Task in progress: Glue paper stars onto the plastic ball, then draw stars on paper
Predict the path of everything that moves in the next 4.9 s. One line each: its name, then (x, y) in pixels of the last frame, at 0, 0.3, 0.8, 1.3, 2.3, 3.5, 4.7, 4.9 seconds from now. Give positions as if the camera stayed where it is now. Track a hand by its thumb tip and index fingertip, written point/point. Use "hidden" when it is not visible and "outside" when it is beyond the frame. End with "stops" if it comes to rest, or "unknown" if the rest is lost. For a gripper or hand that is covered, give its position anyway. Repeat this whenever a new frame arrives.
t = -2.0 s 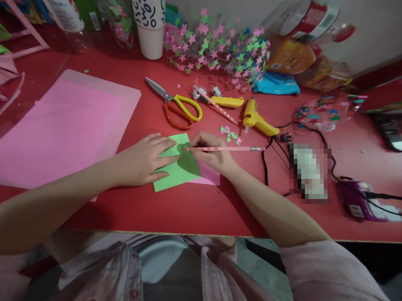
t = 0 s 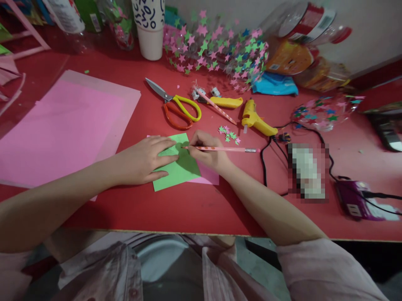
pink pencil with eraser: (221, 149) (219, 151) (221, 151) (223, 150) (221, 154) (211, 162) stops
left hand: (167, 172)/(177, 157) (167, 172)/(177, 157) (167, 171)/(178, 157) (167, 172)/(178, 157) (166, 172)/(177, 157) (167, 158)/(175, 143) stops
right hand: (189, 148)/(194, 150) (185, 147)/(190, 150) (189, 147)/(194, 149) (191, 145)/(197, 147) (188, 150)/(194, 151) (178, 163)/(183, 164) (180, 161)/(183, 163) (182, 163)/(185, 165)

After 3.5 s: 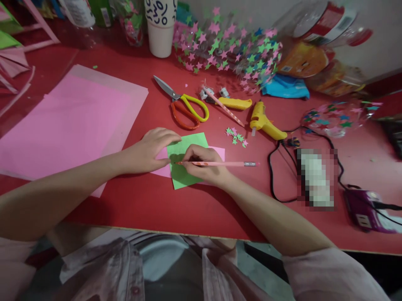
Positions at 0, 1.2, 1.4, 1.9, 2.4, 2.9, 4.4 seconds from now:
pink pencil with eraser: (219, 164) (220, 165) (222, 165) (221, 165) (215, 170) (218, 171) (218, 173)

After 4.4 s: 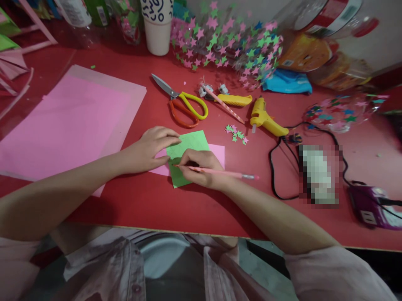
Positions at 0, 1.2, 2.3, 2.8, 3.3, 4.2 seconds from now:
pink pencil with eraser: (217, 171) (225, 160) (229, 158) (227, 162) (221, 167) (227, 168)
right hand: (181, 167)/(186, 170) (190, 157)/(193, 160) (195, 161)/(197, 162) (190, 161)/(194, 163) (187, 162)/(190, 164) (194, 161)/(197, 162)

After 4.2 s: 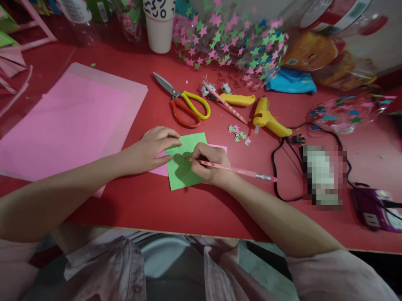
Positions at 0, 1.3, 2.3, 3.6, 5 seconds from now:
pink pencil with eraser: (230, 169) (232, 164) (232, 157) (236, 158) (236, 163)

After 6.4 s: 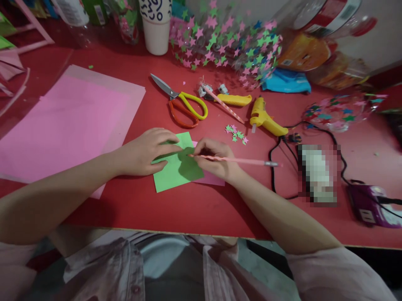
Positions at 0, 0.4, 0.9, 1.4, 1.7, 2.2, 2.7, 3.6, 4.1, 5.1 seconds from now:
pink pencil with eraser: (234, 160) (232, 155) (231, 154) (234, 153) (235, 152) (236, 155) (228, 161) (236, 161) (232, 166) (230, 168)

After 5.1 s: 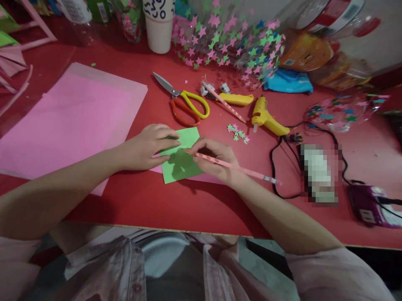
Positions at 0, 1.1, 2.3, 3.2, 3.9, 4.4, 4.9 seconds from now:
pink pencil with eraser: (232, 166) (217, 168) (223, 170) (216, 174) (218, 178) (223, 176) (219, 182)
right hand: (193, 158)/(192, 156) (182, 169)/(187, 173) (187, 169)/(190, 170) (180, 171)/(184, 173) (184, 170)/(186, 173) (189, 168)/(192, 171) (185, 172)/(188, 177)

